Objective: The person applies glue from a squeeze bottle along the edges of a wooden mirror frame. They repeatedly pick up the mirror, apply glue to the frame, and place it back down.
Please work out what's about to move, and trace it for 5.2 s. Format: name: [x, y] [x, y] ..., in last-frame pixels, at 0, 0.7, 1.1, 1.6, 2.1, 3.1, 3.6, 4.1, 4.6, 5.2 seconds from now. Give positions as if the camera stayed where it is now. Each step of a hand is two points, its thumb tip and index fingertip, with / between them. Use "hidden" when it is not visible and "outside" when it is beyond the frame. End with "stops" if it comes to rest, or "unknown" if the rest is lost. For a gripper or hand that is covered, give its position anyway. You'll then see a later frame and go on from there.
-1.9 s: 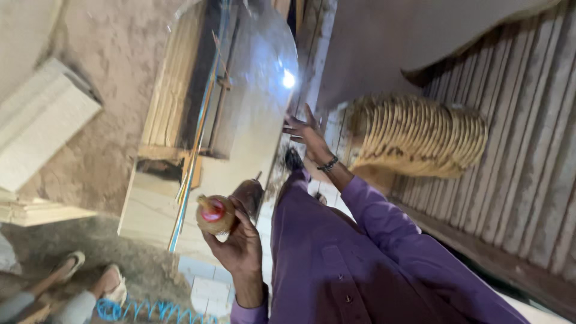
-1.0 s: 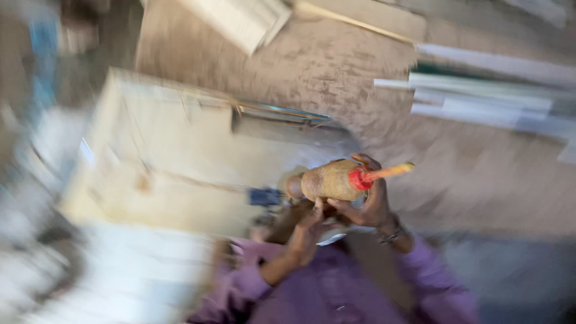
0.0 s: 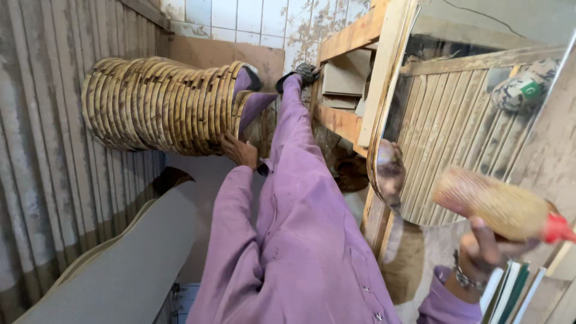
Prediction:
glue squeeze bottle with red nozzle: [495, 205] [530, 238] [527, 234] [518, 227] [529, 229] [394, 164] [323, 54] [327, 7] [316, 25] [319, 42]
arched mirror with wooden frame: [252, 103] [282, 109] [271, 94] [266, 95] [262, 95] [253, 130] stops
left hand: [248, 136]/[221, 124] [271, 116]/[268, 116] [259, 106]/[257, 104] [261, 108]/[256, 107] [260, 110]/[256, 108] [396, 200]/[387, 136] [348, 81]/[291, 36] [334, 22]/[295, 16] [312, 39]/[310, 35] [309, 55]/[308, 43]
right hand: [477, 223]/[543, 217] [516, 246]/[573, 253] [511, 240]/outside [503, 235]/[570, 239] [511, 231]/outside [405, 186]/[420, 134] [440, 63]/[432, 52] outside outside [450, 7]/outside

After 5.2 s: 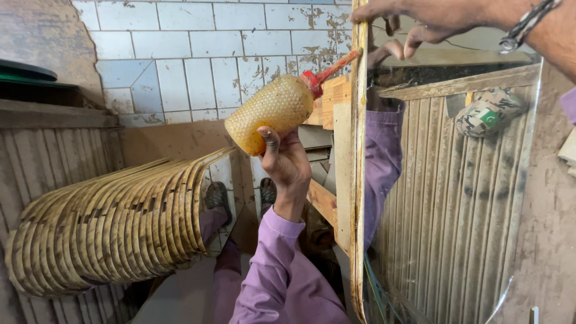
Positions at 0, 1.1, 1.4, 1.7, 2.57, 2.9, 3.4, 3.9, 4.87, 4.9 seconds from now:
glue squeeze bottle with red nozzle: [272, 112] [275, 160] [273, 177] [275, 182] [288, 233] [239, 316] outside hidden outside outside
arched mirror with wooden frame: [445, 157] [445, 157] [445, 157] [445, 157] [445, 157] [445, 157] [445, 157] [386, 179] [347, 90] [348, 93]
left hand: [263, 132]/[260, 111] [274, 143]/[275, 128] [277, 145]/[281, 126] [280, 145]/[286, 127] [285, 172]/[300, 160] [231, 190]/[249, 173] [164, 183]/[192, 165] [229, 191]/[259, 177] [299, 156]/[299, 150] [298, 160]/[297, 152]
right hand: [400, 53]/[358, 18] [417, 98]/[367, 58] [427, 109]/[372, 71] [421, 116]/[371, 74] [441, 153]/[386, 149] [424, 16]/[366, 12] [355, 79]/[318, 76] [312, 259]/[364, 224] [408, 276]/[441, 282] [403, 279]/[434, 282]

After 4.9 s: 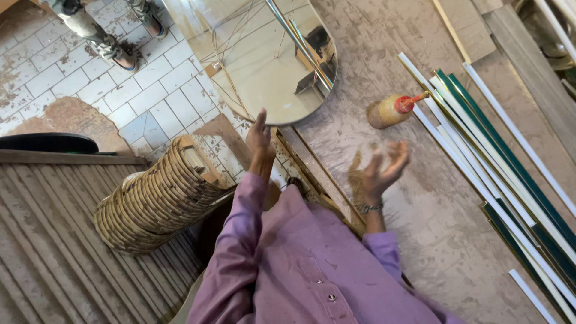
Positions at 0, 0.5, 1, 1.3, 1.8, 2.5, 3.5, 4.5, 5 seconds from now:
glue squeeze bottle with red nozzle: [389, 112] [389, 112] [389, 112] [389, 112] [389, 112] [258, 137] [130, 210] [119, 219] [117, 223]
arched mirror with wooden frame: [252, 38] [247, 90] [248, 94] [307, 89] [331, 63] [170, 111] stops
left hand: [264, 114]/[265, 113] [202, 201]/[204, 195] [167, 183]/[173, 177] [194, 117]/[199, 117] [218, 100]/[232, 96] [198, 205]/[204, 198] [120, 225]/[102, 209] [146, 248]/[144, 229] [167, 249]/[169, 231]
right hand: [378, 147]/[408, 139] [308, 159]/[324, 137] [280, 176]/[290, 162] [305, 166]/[313, 162] [366, 133]/[385, 123] [287, 160]/[303, 121] [219, 169]/[212, 134] [228, 140]/[205, 148] [225, 140]/[202, 161]

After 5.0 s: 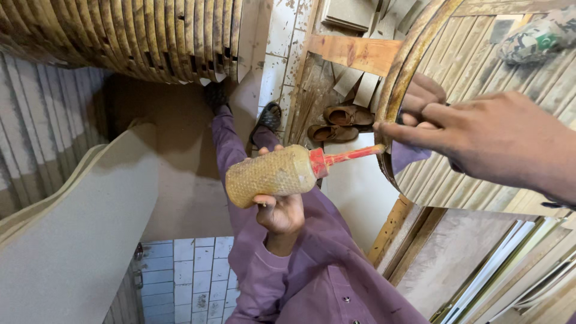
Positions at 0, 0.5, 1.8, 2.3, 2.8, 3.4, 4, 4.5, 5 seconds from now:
glue squeeze bottle with red nozzle: [273, 176] [235, 172] [322, 130] [312, 140] [313, 134] [325, 127] [300, 91] [308, 68] [283, 103]
left hand: [258, 200]/[249, 158] [245, 214]/[198, 147] [323, 163]/[286, 111] [301, 167]/[272, 124] [300, 158]/[286, 117] [308, 137]/[315, 113] [282, 112]/[282, 78] [292, 86]/[276, 56] [252, 113]/[267, 86]
right hand: [451, 140]/[383, 129] [481, 101]/[451, 52] [463, 145]/[458, 73] [468, 150]/[445, 89] [486, 137]/[447, 88] [511, 112]/[446, 96] [528, 26]/[471, 4] [538, 18]/outside [534, 21]/[471, 14]

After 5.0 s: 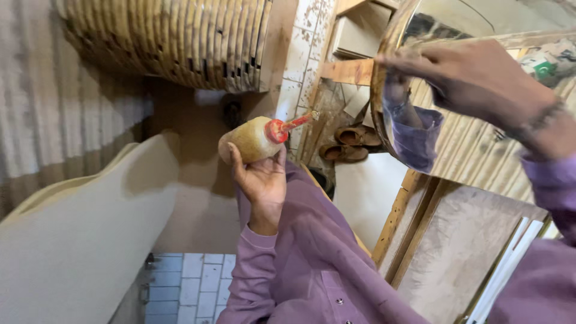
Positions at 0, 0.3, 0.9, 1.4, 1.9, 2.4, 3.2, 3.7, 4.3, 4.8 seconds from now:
glue squeeze bottle with red nozzle: [253, 140] [272, 131] [441, 264] [497, 288] [535, 284] stops
arched mirror with wooden frame: [495, 95] [500, 82] [515, 184] [505, 184] [469, 165] [507, 165] [488, 153] [487, 147] [485, 140] [486, 141]
left hand: [228, 146]/[244, 128] [244, 141]/[262, 121] [412, 229]/[409, 239] [393, 178]/[395, 175] [340, 130]/[334, 138] [366, 70]/[359, 75] [416, 53]/[409, 58] [420, 51]/[409, 55] [393, 136]/[384, 119] [392, 164]/[394, 136]
right hand: [432, 88]/[388, 82] [391, 120]/[368, 107] [428, 265]/[483, 275] [484, 271]/[514, 300] [491, 279]/[513, 308] [431, 254]/[441, 251] [472, 200]/[506, 214] [497, 186]/[534, 204] [486, 200]/[537, 205] [487, 214]/[532, 210]

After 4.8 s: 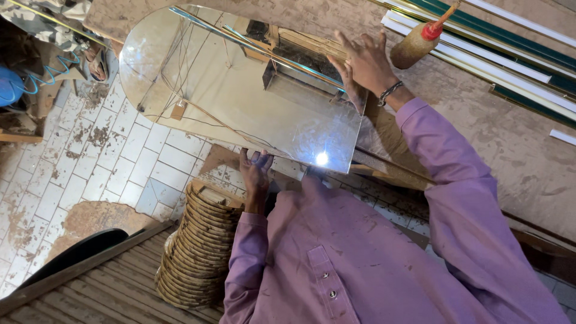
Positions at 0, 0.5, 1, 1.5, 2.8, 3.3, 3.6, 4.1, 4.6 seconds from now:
glue squeeze bottle with red nozzle: [415, 45] [415, 45] [415, 45] [415, 45] [266, 82] [127, 270] [126, 263] [135, 257] [154, 262]
arched mirror with wooden frame: [248, 88] [251, 86] [264, 93] [276, 84] [234, 110] [240, 157] stops
left hand: [266, 154]/[249, 143] [269, 154]/[257, 146] [267, 148]/[261, 142] [274, 141]/[260, 129] [259, 151]/[240, 128] [151, 267]/[115, 284] [144, 259]/[118, 271] [141, 269]/[130, 267] [150, 281]/[149, 269]
right hand: [349, 64]/[343, 29] [353, 52]/[361, 20] [359, 50]/[367, 36] [370, 53]/[381, 24] [279, 89]/[280, 55] [194, 212]/[190, 199] [175, 178]/[146, 167] [178, 175]/[161, 172] [176, 170]/[165, 168]

